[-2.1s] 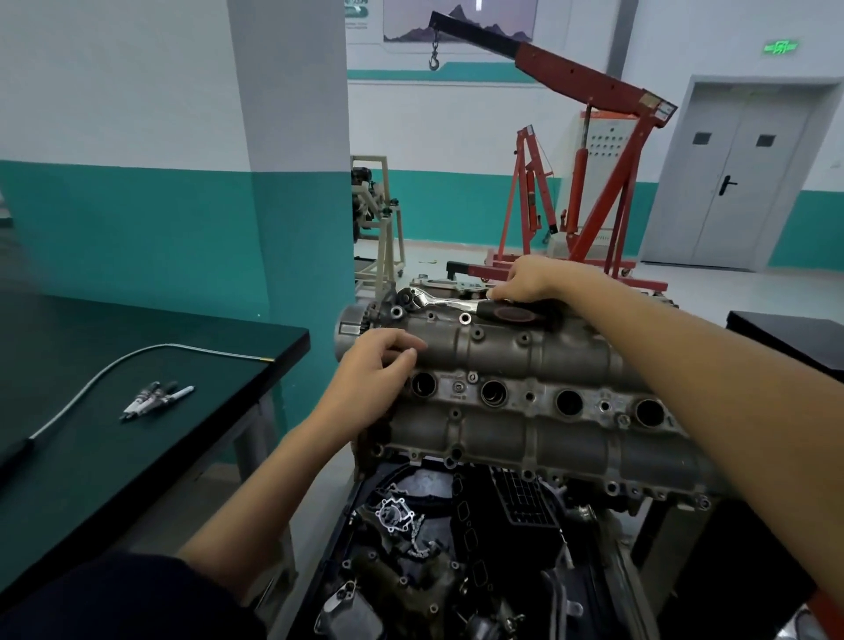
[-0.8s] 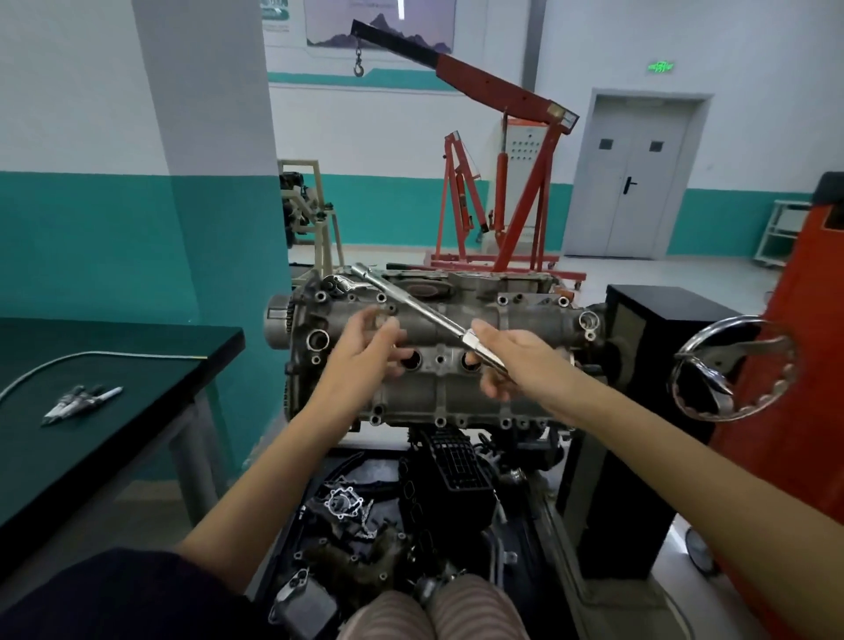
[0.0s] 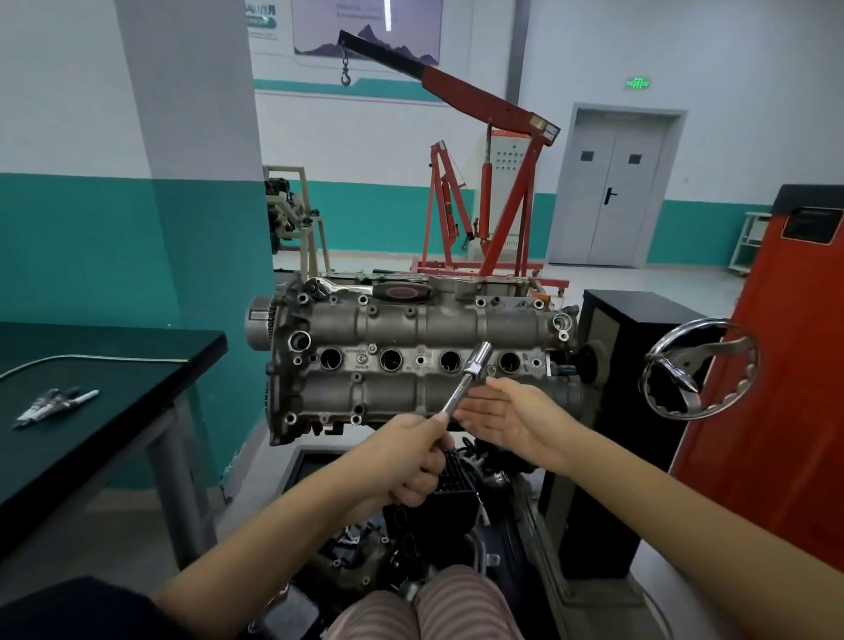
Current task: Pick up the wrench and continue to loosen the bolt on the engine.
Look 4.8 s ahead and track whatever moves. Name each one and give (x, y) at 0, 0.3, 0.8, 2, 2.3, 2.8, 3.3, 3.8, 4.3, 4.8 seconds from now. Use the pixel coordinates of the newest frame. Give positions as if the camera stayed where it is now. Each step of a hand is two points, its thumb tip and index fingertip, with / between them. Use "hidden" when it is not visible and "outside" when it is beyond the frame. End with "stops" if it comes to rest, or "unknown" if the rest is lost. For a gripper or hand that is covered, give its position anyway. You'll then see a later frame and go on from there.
chrome socket wrench extension bar: (451, 404) (476, 424) (516, 411) (542, 365) (541, 361) (535, 357) (534, 361) stops
left hand: (446, 409)/(449, 444) (477, 434)/(490, 459) (528, 412)/(537, 437) (557, 362)/(582, 374) (543, 360)/(563, 328) (536, 352)/(528, 344) (533, 359)/(570, 333) (550, 364)/(547, 353) (552, 363)/(566, 340) (537, 372)/(556, 346)
right hand: (480, 380)/(463, 393) (483, 384)/(468, 395) (503, 382)/(491, 376) (539, 361)/(540, 371) (516, 366)/(510, 372) (507, 369)/(514, 360) (510, 362)/(507, 350) (513, 361)/(516, 364) (510, 361)/(509, 345) (510, 368)/(522, 363)

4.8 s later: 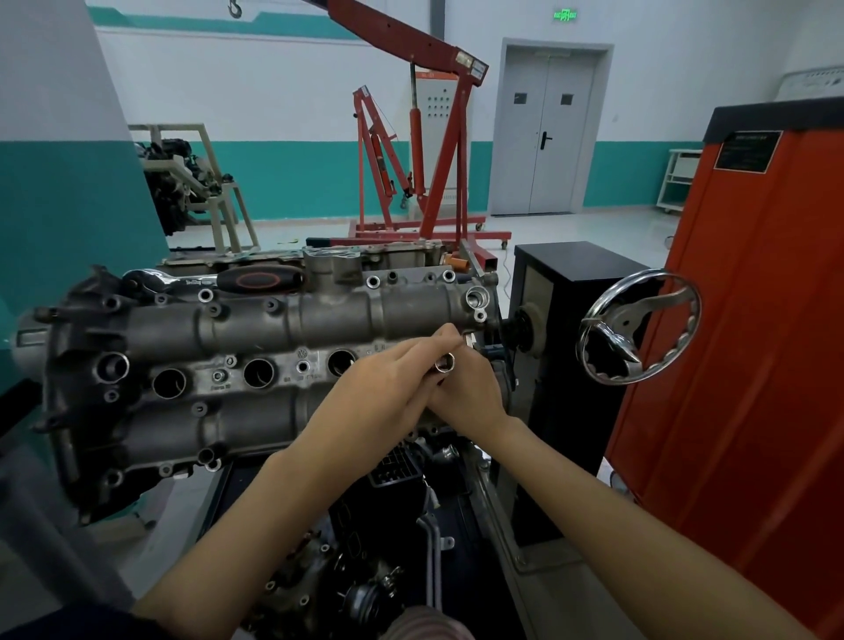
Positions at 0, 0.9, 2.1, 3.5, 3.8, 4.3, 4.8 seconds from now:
chrome socket wrench extension bar: (443, 362) (435, 362) (446, 355) (450, 346) (435, 353) stops
left hand: (441, 374)/(464, 336) (458, 370)/(445, 346) (445, 370)/(457, 329) (453, 366)/(459, 309) (453, 364)/(430, 345) (459, 366)/(431, 345) (461, 367)/(444, 335)

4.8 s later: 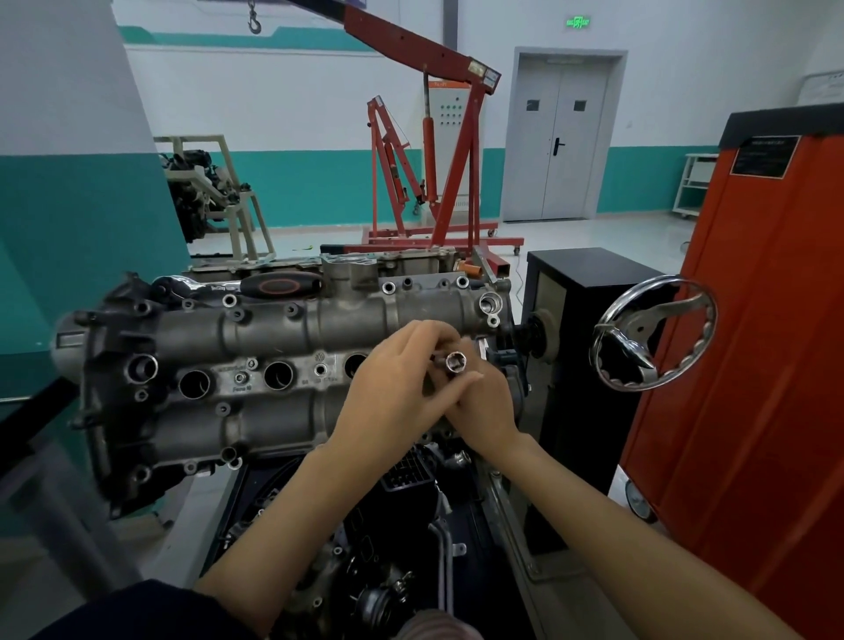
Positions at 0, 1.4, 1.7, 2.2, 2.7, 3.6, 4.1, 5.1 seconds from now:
left hand: (475, 371)/(458, 340) (463, 367)/(487, 330) (479, 370)/(452, 355) (471, 367)/(447, 356) (469, 364)/(490, 342) (456, 362)/(471, 334) (465, 367)/(477, 350) (455, 371)/(460, 348)
right hand: (432, 364)/(436, 352) (429, 364)/(442, 314) (437, 367)/(444, 355) (423, 376)/(434, 334) (430, 373)/(442, 322) (441, 366)/(444, 358) (442, 368)/(439, 372) (432, 367)/(451, 335)

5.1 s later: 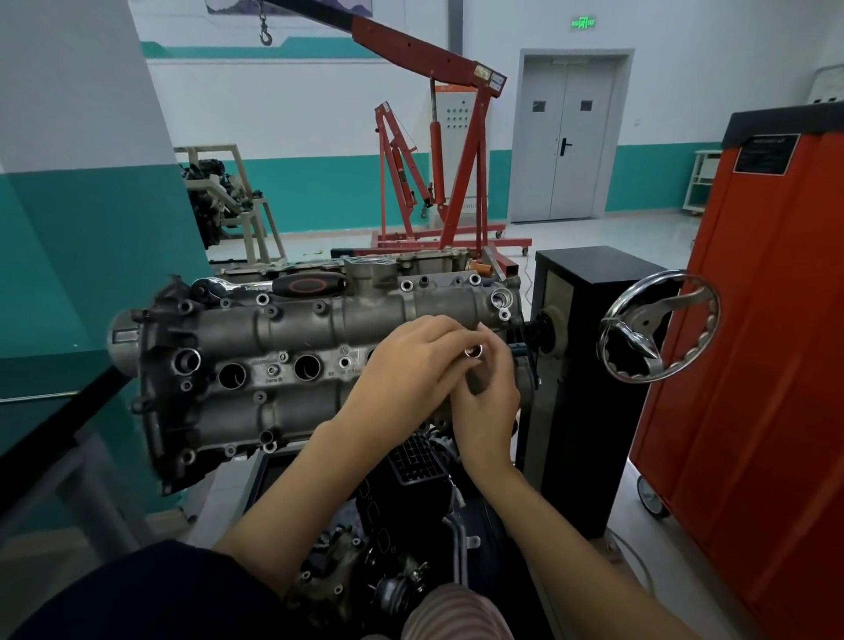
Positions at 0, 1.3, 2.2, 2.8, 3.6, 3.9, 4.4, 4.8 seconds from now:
right hand: (449, 357)/(466, 327) (465, 362)/(459, 357) (448, 365)/(458, 341) (458, 362)/(458, 357) (461, 361)/(456, 351) (460, 356)/(457, 348) (459, 362)/(459, 352) (452, 359)/(459, 340)

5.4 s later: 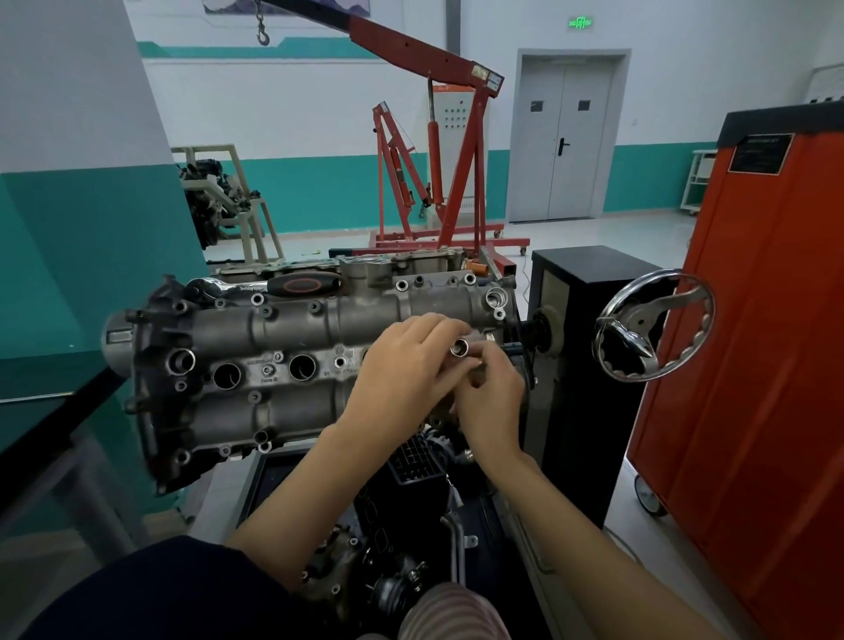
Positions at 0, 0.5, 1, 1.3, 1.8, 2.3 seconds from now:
chrome socket wrench extension bar: (458, 348) (463, 352) (461, 348) (466, 350) (474, 353) (465, 351)
left hand: (469, 361)/(461, 337) (474, 363)/(472, 347) (470, 359)/(470, 341) (465, 361)/(484, 330) (463, 361)/(488, 324) (468, 362)/(476, 330)
right hand: (452, 359)/(450, 354) (458, 366)/(455, 355) (438, 366)/(447, 335) (450, 361)/(442, 357) (452, 358)/(443, 355) (451, 363)/(450, 352)

